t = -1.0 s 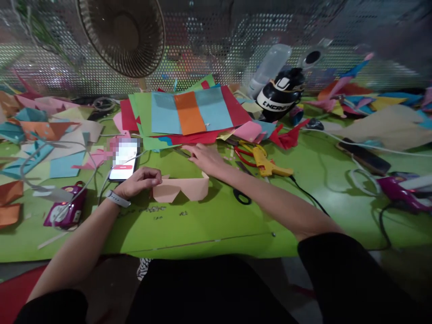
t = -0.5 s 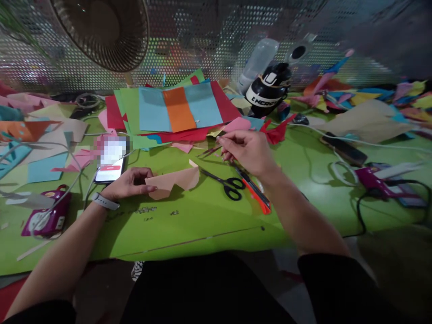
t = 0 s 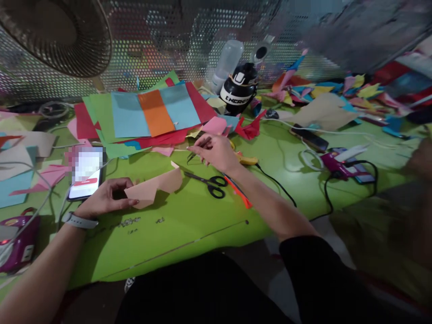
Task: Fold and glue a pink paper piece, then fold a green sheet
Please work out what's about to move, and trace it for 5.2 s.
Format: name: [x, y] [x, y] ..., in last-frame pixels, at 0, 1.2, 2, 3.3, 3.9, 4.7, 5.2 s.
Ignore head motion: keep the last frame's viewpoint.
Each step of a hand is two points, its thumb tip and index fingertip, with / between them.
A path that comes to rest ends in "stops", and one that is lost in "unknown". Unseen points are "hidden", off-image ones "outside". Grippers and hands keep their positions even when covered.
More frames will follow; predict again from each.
metal tweezers: [196, 151] [220, 148] [220, 150] [220, 149] [220, 149] [171, 179] [163, 175]
left hand: [138, 203]/[132, 199] [139, 202]/[135, 199] [138, 202]/[134, 200] [138, 202]/[135, 199] [139, 203]/[135, 199] [145, 211]/[142, 203] [144, 212]/[141, 205]
right hand: [187, 146]/[196, 151] [211, 147]/[209, 148] [210, 150]/[208, 151] [212, 147]/[210, 147] [212, 147]/[211, 149] [159, 182]/[161, 184] [147, 180]/[152, 182]

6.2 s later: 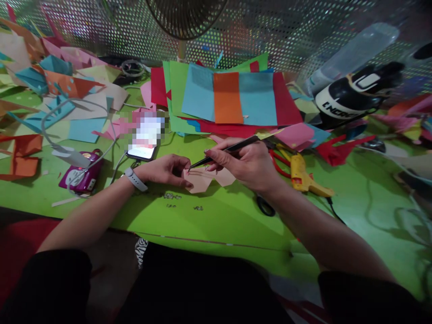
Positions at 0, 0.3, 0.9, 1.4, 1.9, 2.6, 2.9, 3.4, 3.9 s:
pink paper sunglasses: [211, 176] [211, 175] [213, 173] [210, 176] [213, 175] [209, 162] [209, 163] [212, 168] [211, 169]
metal tweezers: [225, 151] [236, 152] [259, 166] [225, 164] [230, 161] [267, 184] [253, 186] stops
yellow hot glue gun: [303, 176] [303, 176] [303, 176] [303, 176] [303, 176] [303, 176] [303, 176] [304, 174] [357, 175]
left hand: [191, 189]/[186, 181] [192, 187]/[187, 179] [190, 172]/[187, 176] [184, 160]/[185, 172] [187, 160]/[185, 172] [191, 176]/[188, 169] [191, 176]/[187, 169] [195, 179]/[187, 173] [194, 177]/[185, 174]
right hand: [205, 157]/[207, 159] [219, 153]/[217, 156] [254, 161]/[249, 163] [221, 160]/[217, 163] [232, 158]/[223, 163] [277, 188]/[264, 180] [313, 187]/[297, 167] [315, 185]/[309, 172] [321, 185]/[326, 181]

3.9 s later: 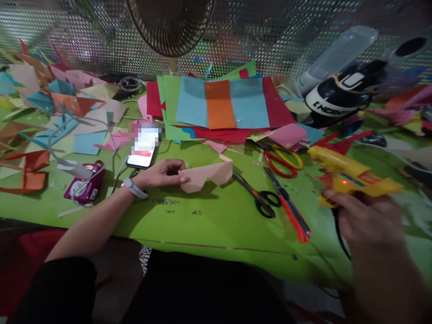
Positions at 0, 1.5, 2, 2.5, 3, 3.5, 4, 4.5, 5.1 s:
yellow hot glue gun: [350, 174] [218, 189] [216, 189] [216, 189] [215, 189] [214, 193] [282, 200] [322, 163] [351, 156]
left hand: [189, 183]/[181, 180] [187, 195]/[185, 182] [188, 195]/[186, 182] [188, 195]/[186, 182] [188, 194]/[186, 182] [187, 195]/[185, 182] [188, 191]/[184, 179] [187, 187]/[183, 175] [187, 185]/[183, 175]
right hand: [316, 185]/[321, 180] [209, 201]/[208, 194] [209, 201]/[209, 194] [209, 202]/[209, 195] [209, 200]/[207, 193] [208, 203]/[218, 203] [255, 205]/[251, 192] [315, 173]/[305, 162] [265, 197]/[271, 196]

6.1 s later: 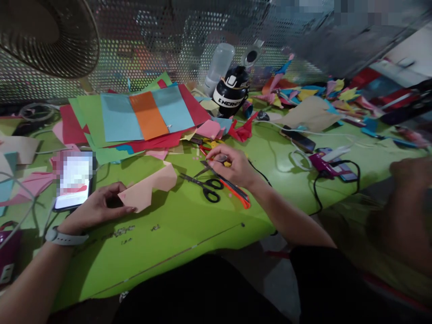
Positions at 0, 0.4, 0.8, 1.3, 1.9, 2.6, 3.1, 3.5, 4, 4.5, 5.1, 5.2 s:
pink paper sunglasses: [149, 186] [148, 186] [148, 185] [148, 186] [149, 186] [152, 194] stops
metal tweezers: [216, 162] [223, 143] [213, 143] [213, 146] [219, 148] [137, 240] [132, 245] [135, 241] [136, 239] [138, 235] [143, 226] [144, 225]
left hand: [134, 212]/[129, 204] [136, 210]/[129, 204] [135, 211]/[129, 205] [135, 211]/[129, 205] [135, 211]/[131, 203] [138, 221]/[134, 209] [138, 221]/[134, 210] stops
right hand: [208, 164]/[206, 164] [215, 145]/[210, 147] [209, 145]/[205, 145] [207, 148]/[202, 147] [211, 147]/[206, 147] [163, 224]/[142, 222] [163, 227]/[140, 223] [161, 226]/[141, 223] [163, 225]/[143, 223] [162, 222]/[145, 221] [163, 216]/[150, 213] [163, 213]/[152, 212]

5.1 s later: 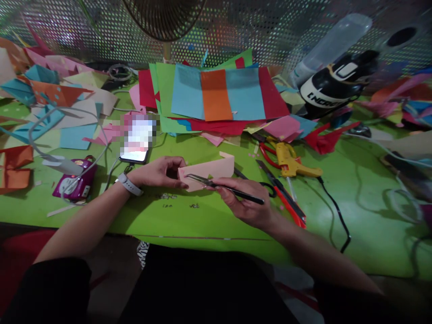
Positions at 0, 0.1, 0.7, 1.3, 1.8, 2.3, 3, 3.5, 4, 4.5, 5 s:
pink paper sunglasses: [206, 171] [207, 171] [207, 172] [206, 172] [206, 173] [207, 165] [208, 160] [210, 159] [210, 161] [207, 165] [207, 165]
metal tweezers: [225, 188] [226, 188] [227, 187] [231, 184] [240, 181] [230, 175] [230, 172] [230, 173] [228, 173] [237, 170] [339, 149]
left hand: [187, 190]/[183, 178] [187, 190]/[184, 178] [186, 192]/[184, 179] [187, 183]/[184, 179] [189, 181]/[182, 179] [184, 170]/[182, 174] [186, 167]/[185, 171] [188, 168]/[187, 173] [188, 170]/[187, 173] [187, 171]/[182, 174] [190, 182]/[183, 174]
right hand: [218, 191]/[209, 183] [219, 189]/[210, 183] [219, 186]/[213, 183] [222, 186]/[219, 179] [229, 184]/[230, 174] [228, 174]/[228, 171] [230, 172]/[229, 170] [230, 173]/[228, 171] [228, 172]/[226, 171] [241, 166]/[237, 164] [358, 145]/[336, 146]

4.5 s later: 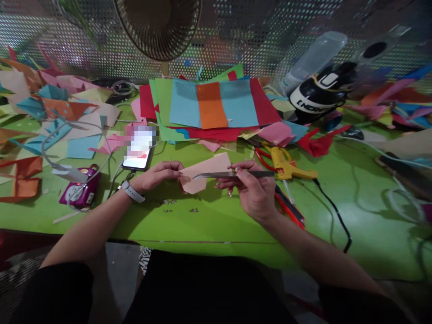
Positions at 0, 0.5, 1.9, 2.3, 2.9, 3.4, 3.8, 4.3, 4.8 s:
metal tweezers: [233, 175] [323, 153] [240, 199] [240, 199] hidden hidden hidden hidden hidden
yellow hot glue gun: [286, 167] [286, 167] [282, 160] [310, 163] [225, 183] [218, 186] stops
left hand: [186, 177]/[182, 180] [189, 187]/[183, 179] [185, 182]/[185, 165] [184, 181]/[182, 163] [185, 183]/[182, 165] [185, 185]/[183, 167] stops
right hand: [236, 170]/[232, 169] [338, 148]/[320, 149] [290, 172]/[283, 155] [298, 174]/[306, 163] [214, 195]/[217, 191] [208, 197]/[214, 195] [207, 197]/[211, 193] [207, 199]/[211, 196] [207, 198]/[215, 198]

